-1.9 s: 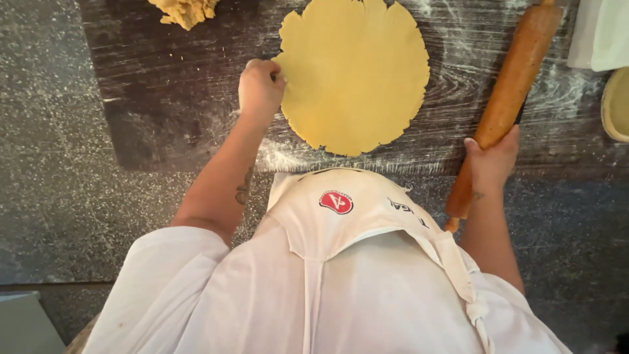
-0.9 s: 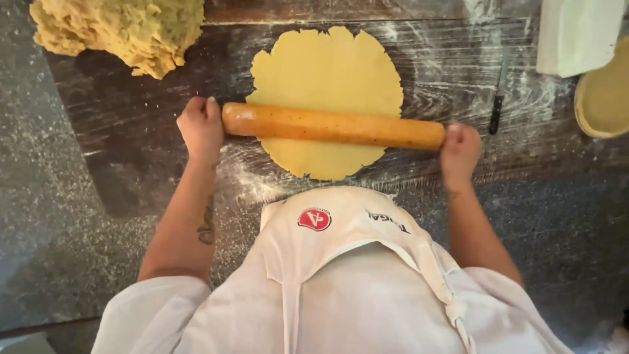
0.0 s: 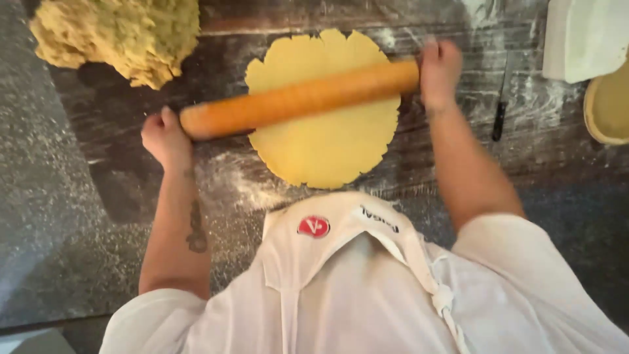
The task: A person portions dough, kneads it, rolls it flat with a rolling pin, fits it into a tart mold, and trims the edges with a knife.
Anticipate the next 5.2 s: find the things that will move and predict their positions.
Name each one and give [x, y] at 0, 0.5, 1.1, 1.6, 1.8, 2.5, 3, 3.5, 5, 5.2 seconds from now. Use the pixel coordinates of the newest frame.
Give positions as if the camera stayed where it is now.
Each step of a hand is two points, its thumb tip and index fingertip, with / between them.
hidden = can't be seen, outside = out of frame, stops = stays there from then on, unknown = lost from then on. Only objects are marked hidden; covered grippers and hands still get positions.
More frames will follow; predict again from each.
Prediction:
wooden rolling pin: [300, 99] [309, 149] [264, 66] [315, 177] [300, 115] [284, 57] [308, 189] [425, 126] [470, 124] [470, 124]
round sheet of yellow dough: [322, 113] [322, 113] [322, 113] [322, 113] [322, 113] [322, 113] [322, 113] [322, 113] [319, 111] [298, 108]
left hand: [164, 105]/[168, 112] [187, 166]/[193, 170] [135, 116]/[145, 128] [197, 193]/[201, 209] [171, 142]/[177, 154] [143, 90]/[151, 100] [199, 181]/[203, 187] [340, 169]/[331, 124] [278, 135]/[285, 115] [279, 69]/[311, 48]
right hand: [428, 50]/[431, 65] [423, 94]/[423, 107] outside/[393, 3] [427, 122]/[426, 135] [427, 49]/[425, 58] [418, 15]/[416, 28] [399, 152]/[404, 147] [412, 184]/[442, 159] [367, 152]/[368, 133] [321, 156]/[319, 121]

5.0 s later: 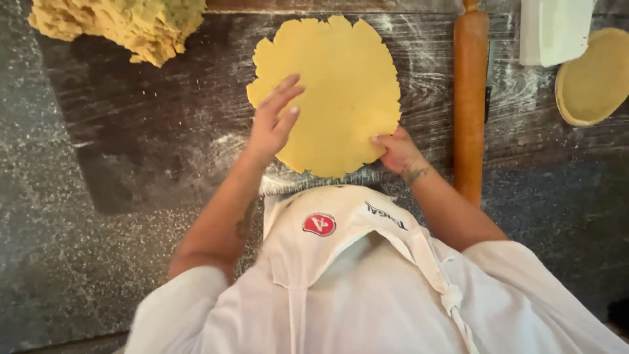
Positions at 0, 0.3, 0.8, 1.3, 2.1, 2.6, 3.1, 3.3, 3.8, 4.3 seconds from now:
round sheet of yellow dough: [326, 96] [314, 84] [305, 80] [296, 78] [251, 76] [250, 81] [330, 94] [342, 95] [334, 96] [333, 96]
left hand: [295, 108]/[303, 89] [294, 47]/[324, 30] [326, 15]/[357, 6] [298, 64]/[319, 63] [240, 116]/[242, 120] [305, 56]/[297, 61] [398, 101]/[396, 71] [295, 85]/[299, 69] [270, 88]/[260, 87] [274, 97]/[269, 103]
right hand: [372, 138]/[372, 120] [338, 128]/[334, 95] unknown

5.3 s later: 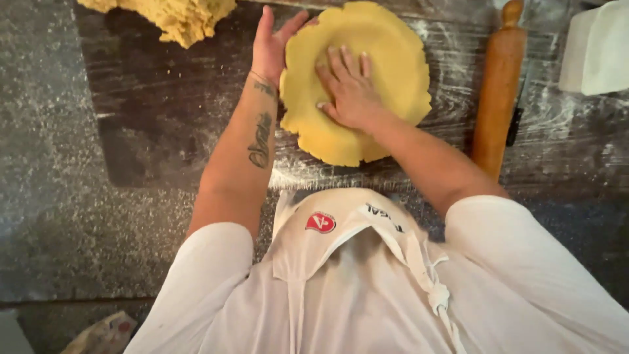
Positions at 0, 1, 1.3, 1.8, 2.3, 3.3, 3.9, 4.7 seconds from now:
small black-handled knife: [519, 106] [519, 106] [519, 106] [519, 106] [519, 106] [519, 106] [528, 110] [357, 148]
left hand: [267, 18]/[309, 18] [305, 4]/[337, 22] [294, 11]/[333, 30] [290, 18]/[338, 33] [278, 10]/[328, 28] [278, 19]/[322, 30] [300, 93]/[315, 89] [320, 128]/[317, 120]
right hand: [316, 106]/[318, 63] [314, 120]/[305, 83] [322, 122]/[315, 85] [331, 119]/[334, 80] [331, 108]/[327, 68] [387, 83]/[409, 52] [525, 123]/[528, 121] [358, 157]/[357, 149]

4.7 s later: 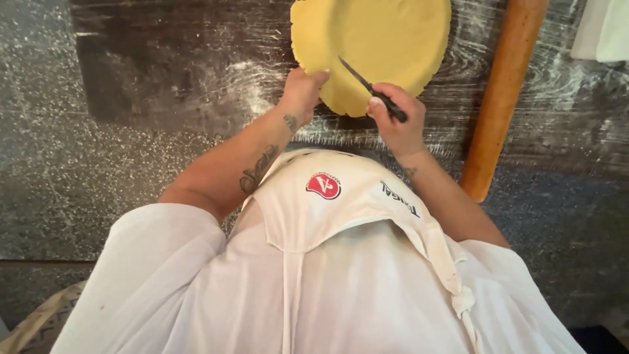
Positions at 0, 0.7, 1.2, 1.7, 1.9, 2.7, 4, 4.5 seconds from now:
small black-handled knife: [371, 88] [356, 97] [358, 92] [364, 95] [371, 100] [385, 104] [415, 101] [412, 99]
left hand: [329, 72]/[324, 67] [325, 71]/[328, 68] [329, 79]/[326, 72] [330, 82]/[326, 74] [331, 81]/[326, 74] [331, 82]/[325, 74] [411, 63]/[414, 26] [409, 65]/[413, 27]
right hand: [371, 99]/[371, 90] [356, 109]/[356, 96] [361, 106]/[361, 93] [371, 103]/[368, 98] [378, 107]/[375, 102] [388, 108]/[387, 105] [405, 96]/[405, 98] [415, 95]/[415, 96]

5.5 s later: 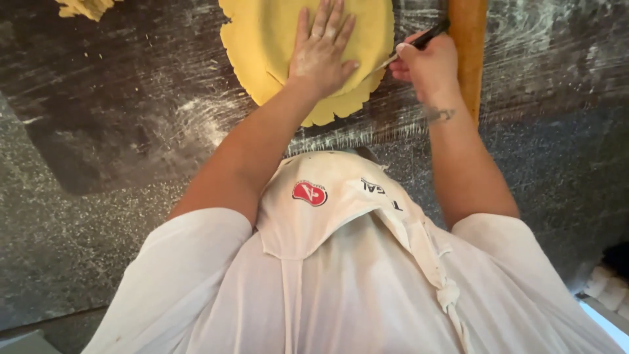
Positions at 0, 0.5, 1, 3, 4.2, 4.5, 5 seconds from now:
round sheet of yellow dough: [308, 41] [310, 34] [313, 36] [312, 28] [300, 28] stops
small black-handled knife: [401, 52] [410, 15] outside outside outside outside outside
left hand: [361, 61]/[355, 15] [363, 61]/[357, 15] [362, 60]/[358, 16] [364, 60]/[360, 14] [343, 35]/outside [341, 32]/outside [342, 35]/outside
right hand: [398, 46]/[399, 48] [409, 12]/[413, 12] outside outside outside outside outside

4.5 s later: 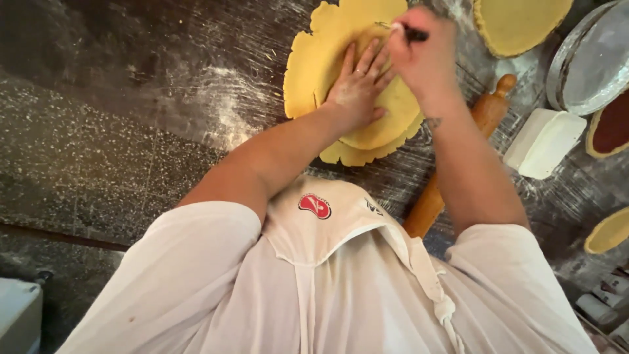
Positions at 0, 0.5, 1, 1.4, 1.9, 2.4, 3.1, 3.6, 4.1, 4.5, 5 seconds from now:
round sheet of yellow dough: [356, 81] [355, 82] [360, 78] [358, 78] [358, 78] [363, 77] [362, 78] [366, 79] [364, 85] [364, 77] [386, 86]
small black-handled knife: [401, 29] [380, 40] [380, 40] [368, 15] [351, 15] [338, 28] [323, 58] [316, 76] [310, 100] [332, 134] [306, 101]
left hand: [389, 111]/[399, 64] [389, 114]/[396, 68] [323, 37]/[336, 21] [325, 36]/[332, 29] [317, 40]/[336, 29] [311, 67]/[320, 51] [309, 64]/[313, 53] [305, 83]/[316, 55] [306, 83]/[318, 50] [296, 35]/[307, 26] [335, 64]/[342, 33]
right hand: [399, 30]/[390, 36] [377, 39]/[371, 42] [378, 44]/[374, 40] [383, 29]/[374, 34] [369, 29]/[361, 38] [354, 47]/[350, 49] [336, 75]/[333, 77] [326, 94]/[327, 91] [318, 116]/[318, 109] [357, 144]/[345, 141] [421, 133]/[416, 130]

